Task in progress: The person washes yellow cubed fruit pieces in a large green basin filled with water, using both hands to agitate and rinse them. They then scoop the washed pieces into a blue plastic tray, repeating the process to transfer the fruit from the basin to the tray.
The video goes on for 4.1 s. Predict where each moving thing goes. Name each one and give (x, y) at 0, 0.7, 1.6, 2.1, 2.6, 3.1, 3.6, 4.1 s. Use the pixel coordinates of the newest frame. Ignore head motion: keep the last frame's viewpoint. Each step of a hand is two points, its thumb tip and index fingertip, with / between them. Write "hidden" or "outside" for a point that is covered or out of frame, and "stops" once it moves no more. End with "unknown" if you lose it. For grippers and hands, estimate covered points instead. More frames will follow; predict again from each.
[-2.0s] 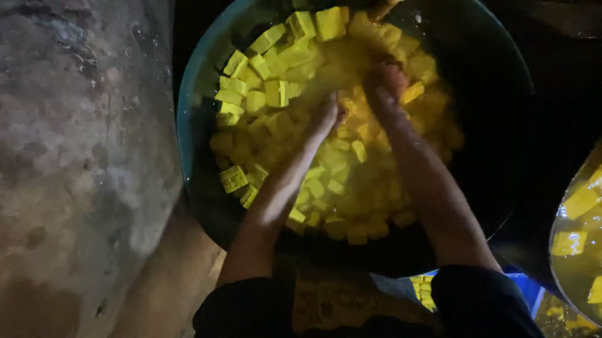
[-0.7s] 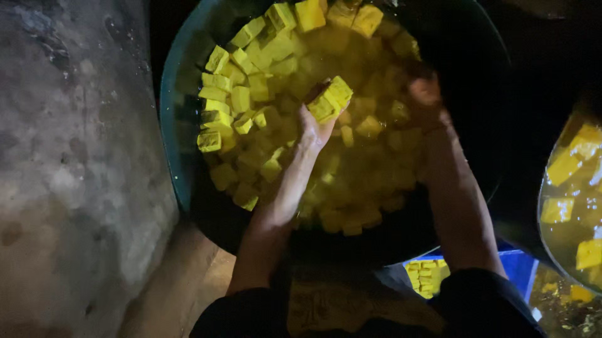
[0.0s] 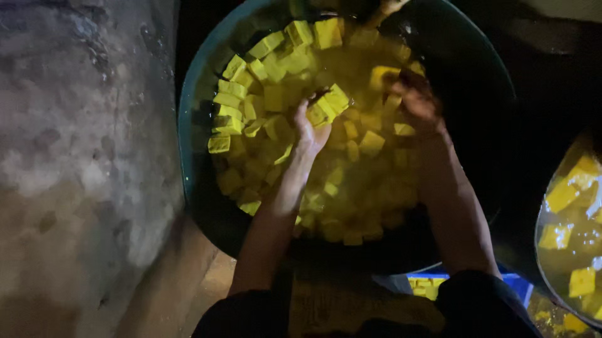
stack of yellow cubes: (327, 106) (413, 174) (413, 297) hidden hidden hidden hidden hidden
stack of yellow cubes: hidden hidden hidden hidden hidden (342, 150) (341, 128) (351, 131)
left hand: (305, 93)/(320, 82) (400, 140)/(422, 139) (441, 282)/(436, 256) (342, 188)/(354, 171) (333, 192)/(338, 187) (344, 162)/(348, 155) (347, 131)/(350, 110) (338, 110)/(354, 102)
right hand: (381, 68)/(378, 71) (404, 196)/(457, 149) (414, 275)/(426, 293) (486, 298)/(489, 290) (356, 186)/(362, 175) (370, 111)/(380, 98) (370, 113)/(371, 101) (346, 131)/(353, 113)

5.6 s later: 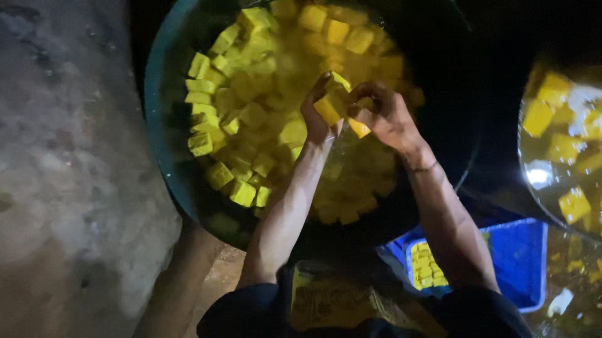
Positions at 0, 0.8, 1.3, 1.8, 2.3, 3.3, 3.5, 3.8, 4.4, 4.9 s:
stack of yellow cubes: (337, 101) (524, 282) (440, 255) hidden hidden hidden hidden hidden hidden hidden
stack of yellow cubes: hidden hidden hidden hidden (340, 148) (330, 99) (327, 100) (321, 107) (311, 110) (315, 96)
left hand: (316, 84)/(329, 70) (554, 278)/(548, 243) (458, 215)/(453, 201) (322, 173)/(324, 163) (343, 153)/(346, 140) (318, 84)/(324, 82) (318, 83)/(326, 79) (324, 101)/(318, 88) (298, 97)/(305, 91) (300, 81)/(314, 72)
right hand: (349, 113)/(352, 97) (542, 298)/(528, 271) (437, 219)/(443, 227) (463, 207)/(482, 196) (366, 131)/(374, 124) (361, 96)/(338, 84) (333, 97)/(334, 84) (297, 66)/(290, 46) (240, 56)/(243, 43) (349, 100)/(330, 88)

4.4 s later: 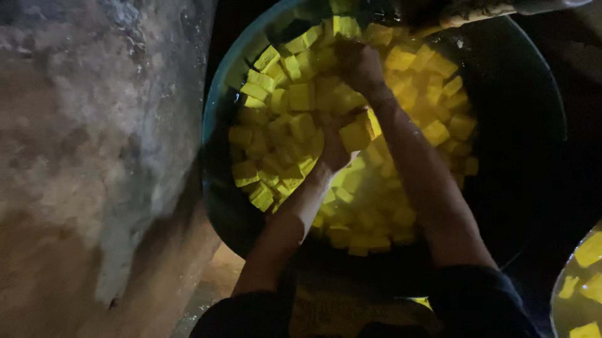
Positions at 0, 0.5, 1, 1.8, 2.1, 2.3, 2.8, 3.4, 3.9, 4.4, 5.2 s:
stack of yellow cubes: (359, 131) (375, 128) (448, 232) (428, 323) (431, 305) hidden hidden hidden hidden hidden hidden
stack of yellow cubes: hidden hidden hidden hidden hidden hidden hidden (371, 181) (373, 154) (372, 129) (375, 149)
left hand: (351, 114)/(360, 108) (361, 100)/(379, 96) (450, 171)/(474, 182) (424, 279)/(450, 262) (430, 285)/(460, 267) (406, 258)/(416, 235) (341, 185)/(349, 172) (370, 179)/(377, 171) (371, 148)/(379, 141) (363, 111)/(373, 103) (359, 129)/(372, 124)
right hand: (314, 56)/(321, 43) (414, 155)/(396, 130) (433, 256)/(486, 198) (432, 298)/(440, 322) (438, 290)/(434, 298) (438, 287)/(438, 293) (439, 257)/(452, 249) (406, 155)/(416, 140) (370, 96)/(378, 73) (383, 136)/(387, 124) (309, 89)/(319, 86)

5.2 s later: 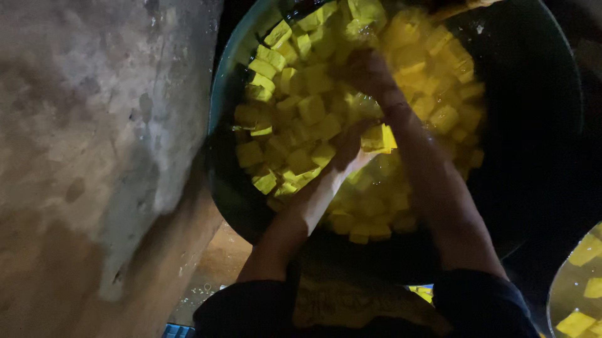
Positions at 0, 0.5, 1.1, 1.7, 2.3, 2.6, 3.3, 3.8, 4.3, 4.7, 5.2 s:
stack of yellow cubes: (378, 139) (377, 111) (440, 196) (461, 309) hidden hidden hidden hidden hidden hidden hidden
stack of yellow cubes: hidden hidden hidden hidden hidden hidden (368, 153) (371, 124) (391, 115) (379, 127) (328, 69)
left hand: (363, 116)/(377, 113) (347, 117)/(361, 104) (444, 152)/(466, 166) (444, 283)/(477, 258) (415, 234)/(431, 200) (341, 169)/(351, 155) (365, 144)/(375, 136) (383, 128)/(383, 114) (381, 95)/(387, 92) (368, 92)/(387, 95) (304, 49)/(328, 32)
right hand: (317, 70)/(327, 67) (398, 120)/(384, 98) (425, 218)/(477, 167) (477, 317)/(471, 303) (440, 262)/(447, 263) (485, 308)/(492, 307) (388, 183)/(390, 169) (406, 66)/(409, 36) (425, 130)/(407, 109) (400, 139)/(402, 97) (375, 141)/(384, 128)

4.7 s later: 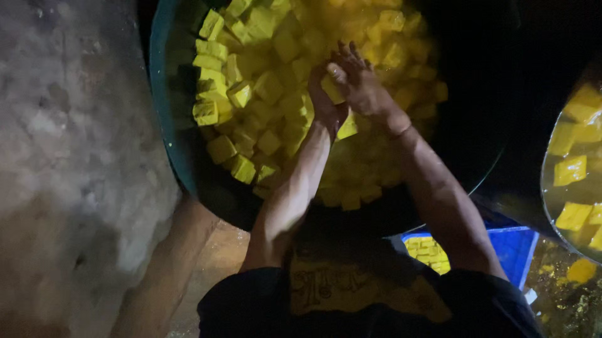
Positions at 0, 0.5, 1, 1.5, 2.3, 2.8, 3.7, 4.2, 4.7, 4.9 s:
stack of yellow cubes: (334, 87) (273, 48) (281, 53) (358, 82) (508, 286) (430, 253) hidden hidden hidden hidden
stack of yellow cubes: hidden hidden hidden hidden hidden hidden hidden (315, 124) (315, 105) (302, 88)
left hand: (318, 60)/(336, 58) (243, 35)/(261, 12) (252, 39)/(266, 22) (342, 52)/(361, 42) (501, 260)/(507, 217) (390, 195)/(404, 162) (305, 172)/(312, 166) (303, 117)/(307, 116) (312, 104)/(312, 96) (316, 95)/(312, 79)
right hand: (349, 88)/(337, 47) (340, 106)/(346, 91) (303, 83)/(295, 66) (364, 91)/(370, 69) (516, 307)/(508, 273) (436, 228)/(434, 250) (384, 193)/(382, 174) (334, 143)/(333, 132) (339, 79)/(343, 67) (298, 49)/(293, 24)

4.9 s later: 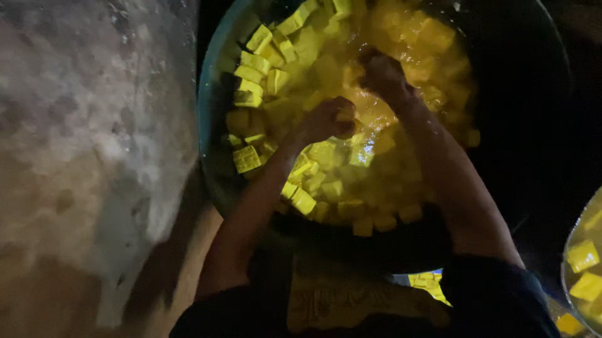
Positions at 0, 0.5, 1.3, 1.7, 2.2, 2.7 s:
stack of yellow cubes: (345, 116) (363, 107) (304, 66) (308, 75) (391, 120) (521, 300)
left hand: (358, 126)/(357, 109) (345, 83)/(351, 82) (277, 56)/(293, 34) (285, 65)/(302, 54) (378, 92)/(398, 78) (525, 264)/(541, 241)
right hand: (350, 79)/(350, 54) (389, 120)/(380, 101) (351, 137)/(346, 127) (312, 130)/(319, 110) (391, 134)/(402, 116) (504, 333)/(534, 279)

